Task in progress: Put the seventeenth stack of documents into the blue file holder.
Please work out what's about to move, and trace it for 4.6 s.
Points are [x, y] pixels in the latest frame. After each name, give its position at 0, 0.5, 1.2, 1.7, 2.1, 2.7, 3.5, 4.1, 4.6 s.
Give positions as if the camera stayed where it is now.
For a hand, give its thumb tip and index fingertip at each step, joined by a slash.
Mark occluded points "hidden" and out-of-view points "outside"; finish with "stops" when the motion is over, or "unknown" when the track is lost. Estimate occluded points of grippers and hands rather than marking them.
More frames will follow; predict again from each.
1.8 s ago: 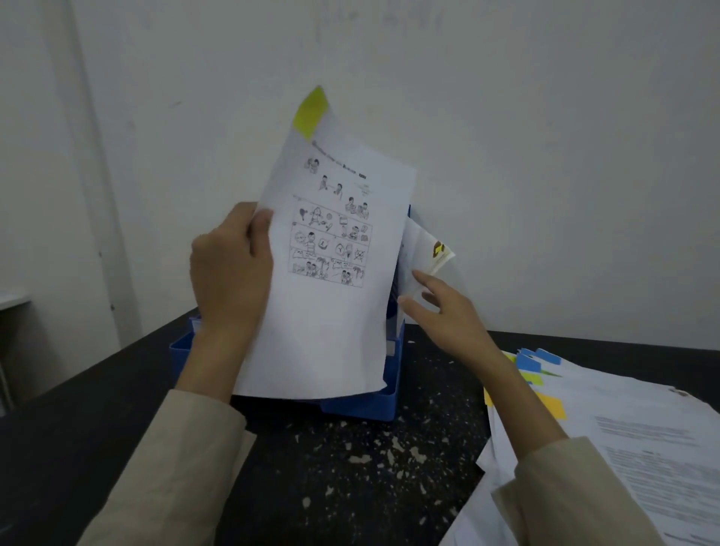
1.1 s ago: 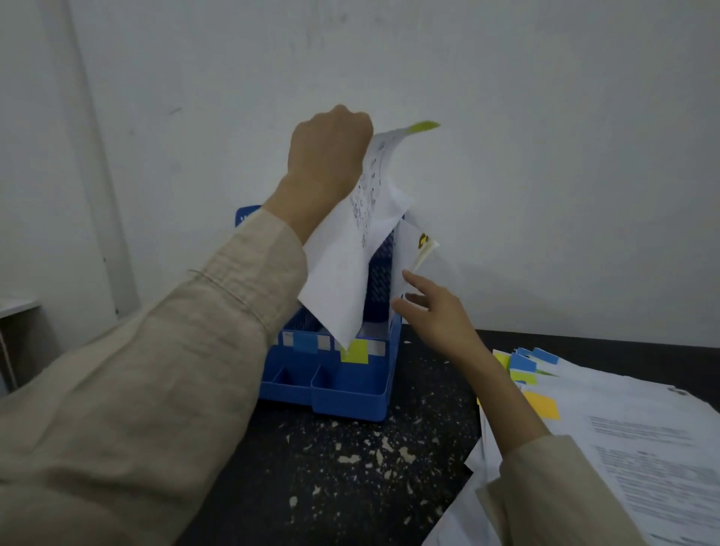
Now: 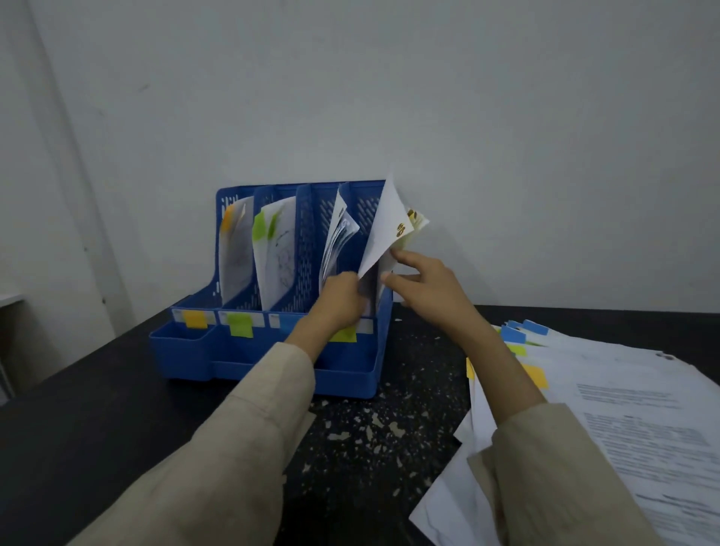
printed document with orange tab: [630, 439] [630, 439] [630, 439] [596, 466] [631, 489] [617, 435] [315, 257] [91, 242] [58, 236]
left hand: [351, 292]/[357, 301] [378, 292]/[372, 302] [367, 271]/[367, 258] [497, 384]/[486, 386] [550, 407]/[508, 377] [535, 397]/[540, 384] [274, 228]/[276, 244] [14, 190]/[4, 217] outside/[5, 180]
right hand: [381, 270]/[390, 241] [383, 268]/[383, 248] [401, 278]/[397, 278] [629, 393]/[680, 383] [672, 417]/outside [693, 313]/[695, 320] [408, 272]/[425, 202] [268, 306]/[258, 291] [217, 313]/[220, 281]

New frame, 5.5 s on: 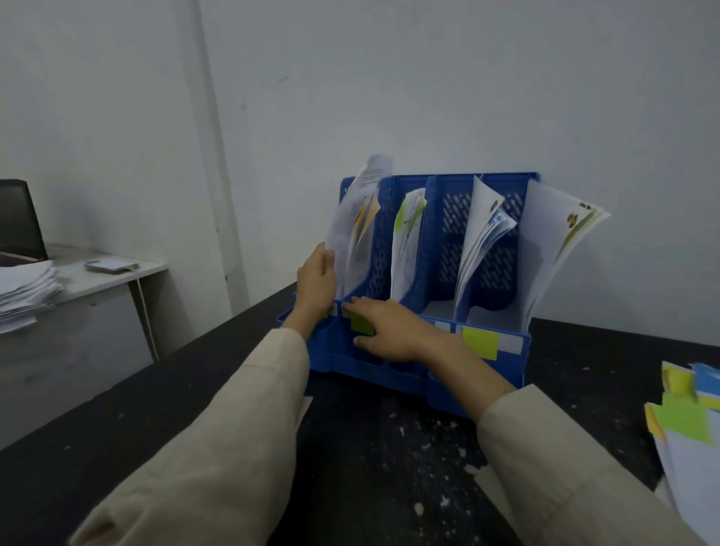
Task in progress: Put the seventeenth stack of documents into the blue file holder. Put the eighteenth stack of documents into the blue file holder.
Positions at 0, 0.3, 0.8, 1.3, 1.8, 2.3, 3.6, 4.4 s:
printed document with orange tab: [352, 231] [359, 233] [350, 263] [354, 250] [357, 257] [354, 258] hidden hidden
printed document with emblem and green tab: [694, 462] [694, 462] hidden hidden hidden hidden outside outside
left hand: [327, 251]/[334, 267] [339, 274]/[345, 288] [339, 285]/[339, 302] [351, 278]/[341, 303] [350, 278]/[342, 279] [343, 281]/[335, 301] outside outside
right hand: [353, 337]/[341, 298] [352, 305]/[341, 283] [353, 218]/[330, 190] [370, 210]/[369, 209] [362, 204]/[363, 220] [364, 215]/[361, 226] outside outside

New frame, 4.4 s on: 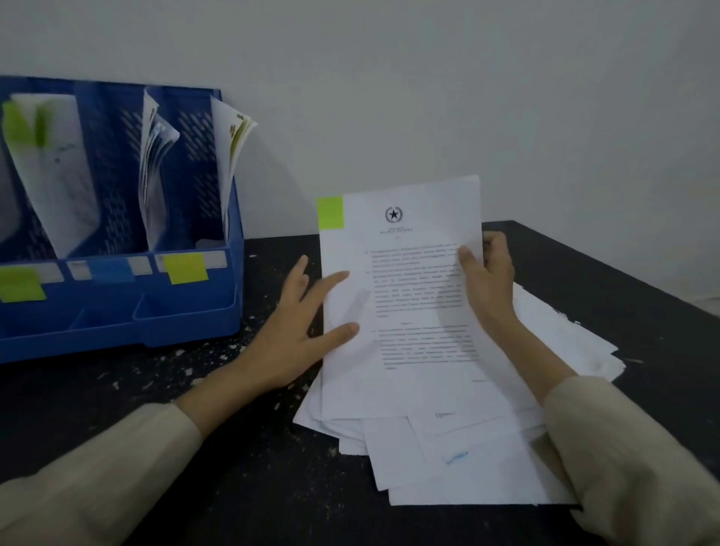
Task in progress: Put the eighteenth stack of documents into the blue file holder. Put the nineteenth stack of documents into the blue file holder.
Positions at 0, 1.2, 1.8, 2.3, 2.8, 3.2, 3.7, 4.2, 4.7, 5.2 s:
printed document with emblem and green tab: [407, 298] outside outside outside outside outside outside [10, 116] [73, 102] [39, 137]
left hand: [358, 329]/[351, 268] outside outside outside outside outside [42, 195]/outside [65, 213]/outside [97, 229]/[60, 219] [78, 233]/[48, 268]
right hand: [464, 246]/[469, 242] [70, 153]/[47, 126] [2, 218]/[15, 178] [106, 230]/[106, 196] [112, 236]/[106, 196] [119, 238]/[106, 194] [85, 186]/[74, 156] [109, 196]/[80, 154] [120, 196]/[120, 208] [63, 196]/[74, 204]

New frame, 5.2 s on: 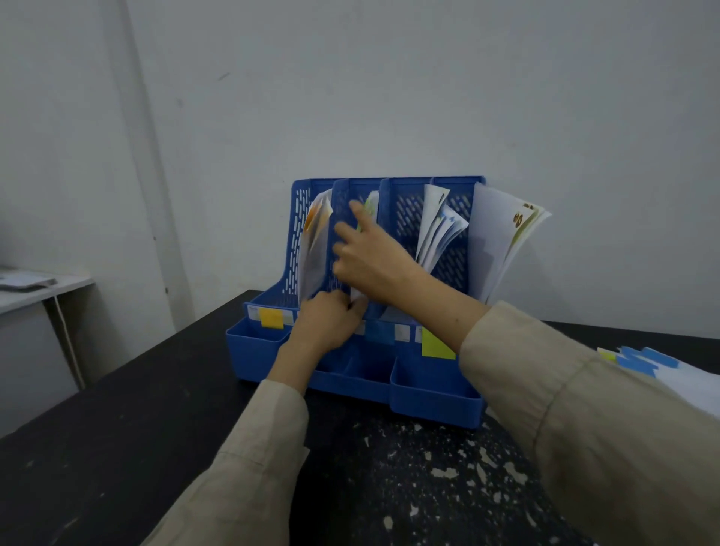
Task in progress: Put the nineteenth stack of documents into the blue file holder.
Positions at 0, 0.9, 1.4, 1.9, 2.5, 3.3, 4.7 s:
printed document with emblem and green tab: [366, 225] [364, 245] [375, 258] hidden hidden hidden hidden
printed sheet with blue tab: [686, 385] [686, 385] [686, 385] outside outside outside [320, 235]
left hand: [362, 294]/[341, 320] [361, 278]/[346, 294] [538, 311]/[539, 289] outside/[705, 521] outside [690, 353]/[664, 287] [252, 223]/[282, 182]
right hand: [363, 267]/[367, 273] [390, 219]/[359, 184] [614, 318]/[588, 301] outside outside outside [402, 253]/[396, 233]

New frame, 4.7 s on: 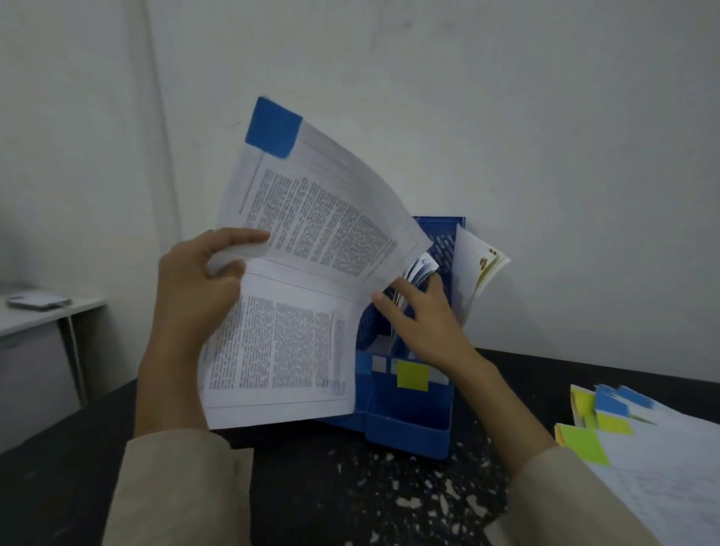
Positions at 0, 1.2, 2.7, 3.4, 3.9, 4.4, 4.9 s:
printed sheet with blue tab: [298, 276] [338, 240] [403, 198] [404, 270] [402, 281] [407, 283] [413, 272]
left hand: [241, 264]/[267, 230] [302, 238]/[296, 172] [376, 241]/[366, 163] [385, 323]/[393, 335] [383, 348]/[389, 352] [396, 276]/[400, 258] [399, 265]/[392, 249]
right hand: [376, 291]/[373, 272] [373, 304]/[388, 272] [416, 265]/[430, 225] [408, 255]/[424, 222] [403, 268]/[416, 229] [417, 278]/[416, 244] [407, 271]/[420, 242]

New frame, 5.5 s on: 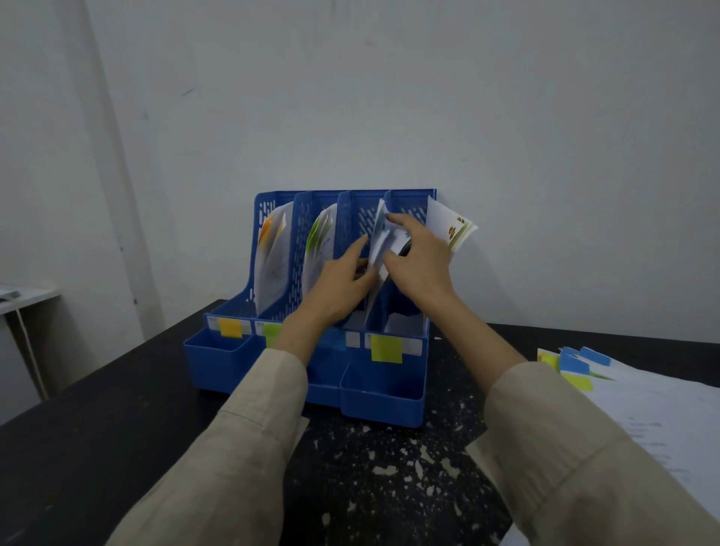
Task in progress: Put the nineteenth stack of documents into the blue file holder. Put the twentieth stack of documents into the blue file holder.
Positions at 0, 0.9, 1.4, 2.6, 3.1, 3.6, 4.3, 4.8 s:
printed sheet with blue tab: [379, 245] [361, 249] [370, 241] [370, 249] [366, 245] [378, 256] stops
handwritten sheet with green tab: [658, 445] [658, 445] [658, 445] [658, 445] [658, 445] [658, 445] outside outside
left hand: [372, 263]/[367, 234] [351, 277]/[355, 294] [344, 274]/[354, 242] [370, 261]/[372, 276] [364, 269]/[366, 295] [368, 258]/[366, 248] [569, 437]/[558, 425] [587, 447]/[577, 418]
right hand: [389, 249]/[388, 211] [388, 247]/[407, 199] [388, 252]/[408, 202] [374, 271]/[372, 248] [370, 275]/[370, 260] [418, 291]/[403, 250] [717, 455]/outside outside

